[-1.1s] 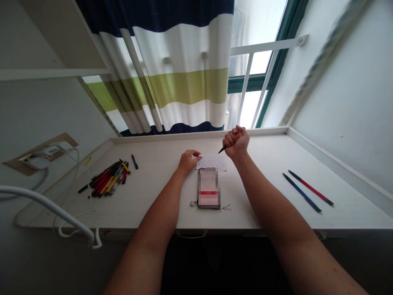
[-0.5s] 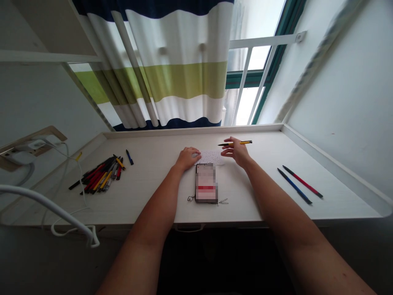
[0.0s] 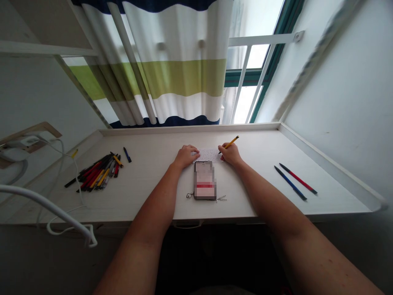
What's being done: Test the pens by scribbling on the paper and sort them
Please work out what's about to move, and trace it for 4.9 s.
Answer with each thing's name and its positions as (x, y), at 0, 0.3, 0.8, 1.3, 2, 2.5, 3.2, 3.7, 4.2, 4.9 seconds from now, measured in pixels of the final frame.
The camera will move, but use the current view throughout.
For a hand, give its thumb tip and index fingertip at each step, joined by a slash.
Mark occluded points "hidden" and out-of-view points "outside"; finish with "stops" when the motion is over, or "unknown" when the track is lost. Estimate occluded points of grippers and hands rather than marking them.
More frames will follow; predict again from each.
yellow pen with black grip: (228, 145) (229, 145) (236, 134) (246, 158) (295, 176) (298, 172) hidden hidden (301, 181) (301, 181)
blue click pen: (127, 155) (127, 155) (127, 155) (127, 155) (127, 155) (127, 155) (127, 155) (124, 156) (156, 152) (208, 150)
left hand: (199, 155)/(200, 153) (199, 155)/(200, 154) (199, 155)/(200, 154) (232, 155)/(236, 153) (285, 169)/(283, 174) (288, 174)/(289, 171) (126, 173)/(128, 167) (119, 177)/(125, 175) (144, 147)/(150, 148) (194, 134)/(201, 133)
right hand: (219, 148)/(221, 152) (219, 148)/(220, 152) (229, 134)/(236, 123) (250, 158)/(258, 163) (294, 178)/(292, 180) (298, 175)/(293, 175) (148, 169)/(149, 168) (127, 165)/(130, 165) (165, 154)/(162, 157) (210, 149)/(211, 158)

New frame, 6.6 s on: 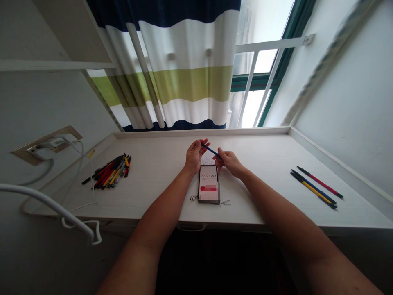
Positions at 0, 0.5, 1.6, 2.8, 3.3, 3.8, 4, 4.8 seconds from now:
blue click pen: (212, 151) (213, 153) (223, 151) (228, 154) (234, 152) (233, 155) stops
black pen tip section: hidden hidden (196, 144) (200, 154) (201, 155) stops
thin pen ink refill: hidden hidden (209, 147) (214, 151) (220, 151) (219, 156) stops
left hand: (200, 139)/(202, 142) (202, 140)/(204, 143) (192, 139)/(193, 141) (208, 155)/(206, 149) (206, 160)/(205, 158) (194, 148)/(194, 149) (193, 150)/(193, 149) (204, 157)/(204, 158)
right hand: (215, 148)/(215, 158) (214, 150)/(214, 159) (222, 153)/(216, 149) (220, 154)/(219, 157) (226, 153)/(225, 155) (227, 154)/(226, 151) (228, 153)/(226, 152) (222, 157)/(221, 158)

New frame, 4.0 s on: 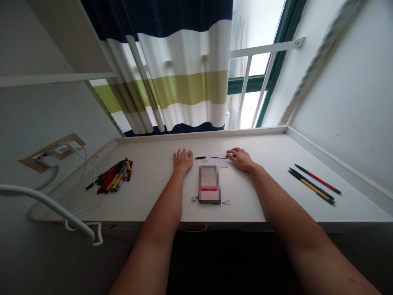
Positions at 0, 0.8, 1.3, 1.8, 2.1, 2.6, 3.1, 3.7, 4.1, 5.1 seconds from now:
blue click pen: (232, 156) (230, 157) (233, 155) (233, 157) (236, 157) (239, 159) (235, 162) (234, 161) (233, 161) (219, 160)
thin pen ink refill: (219, 157) (216, 157) (214, 160) (217, 161) (217, 161) (217, 161) (217, 161) (217, 161) (217, 161) (209, 161)
left hand: (193, 152)/(192, 151) (204, 159)/(204, 160) stops
right hand: (226, 154)/(225, 153) (221, 158)/(221, 159) (220, 158)/(219, 160) (227, 154)/(224, 154) (233, 159)/(232, 161) (236, 159)/(234, 161) (233, 162)/(231, 164) (232, 161)/(229, 163) (230, 161)/(228, 162) (215, 160)/(214, 162)

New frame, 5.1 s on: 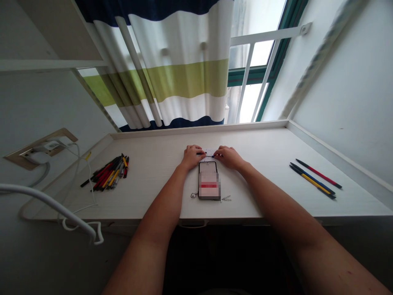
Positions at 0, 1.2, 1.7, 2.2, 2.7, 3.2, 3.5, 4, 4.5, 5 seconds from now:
blue click pen: (219, 156) (223, 151) (222, 151) (217, 152) (213, 150) stops
left hand: (205, 155)/(205, 155) (195, 152)/(197, 152) (196, 151)/(199, 150) (201, 151)/(205, 151) (207, 148)/(208, 143) (213, 146)/(209, 144) stops
right hand: (215, 156)/(213, 157) (220, 151)/(217, 153) (220, 152)/(217, 153) (216, 152)/(214, 153) (215, 150)/(211, 152) (212, 146)/(214, 149) (209, 155)/(213, 151) (212, 149)/(211, 151) (212, 150)/(214, 151) (211, 150)/(215, 150)

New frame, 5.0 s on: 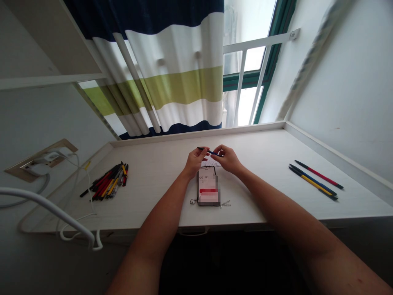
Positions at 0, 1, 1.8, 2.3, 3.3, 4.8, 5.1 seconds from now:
left hand: (209, 149)/(208, 150) (205, 147)/(207, 147) (203, 146)/(204, 146) (205, 147)/(206, 147) (207, 148)/(208, 148) (207, 146)/(215, 152) (200, 142)/(211, 143)
right hand: (209, 155)/(213, 155) (214, 151)/(215, 159) (212, 153)/(214, 155) (213, 150)/(214, 158) (210, 155)/(212, 155) (210, 155)/(210, 162) (216, 146)/(212, 151)

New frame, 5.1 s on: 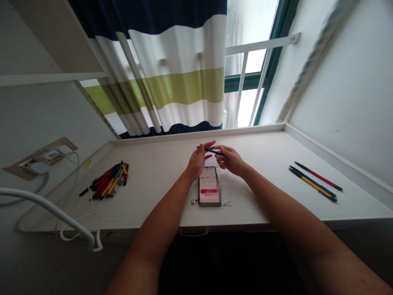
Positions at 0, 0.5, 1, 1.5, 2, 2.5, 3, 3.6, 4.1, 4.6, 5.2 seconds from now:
yellow pen with black grip: (312, 185) (312, 185) (312, 185) (312, 185) (312, 185) (312, 185) (312, 185) (312, 185) (312, 185) (323, 177) (324, 180)
blue click pen: (211, 151) (251, 144) (250, 145) (247, 148) (241, 150) (234, 151) (229, 152) (233, 150) (294, 187) (320, 179) (320, 182)
left hand: (202, 142)/(213, 144) (202, 146)/(206, 145) (197, 146)/(201, 150) (199, 149)/(203, 152) (201, 151)/(205, 153) (204, 154)/(207, 159) (206, 157)/(208, 159) (215, 155)/(216, 152) (281, 178)/(282, 182) (304, 171)/(303, 175) (239, 157)/(243, 156)
right hand: (218, 147)/(214, 151) (267, 129)/(249, 142) (262, 127)/(252, 146) (262, 128)/(253, 147) (240, 132)/(245, 147) (221, 145)/(225, 154) (218, 151)/(222, 158) (226, 142)/(234, 135) (295, 188)/(291, 191) (317, 181)/(316, 177) (266, 164)/(270, 158)

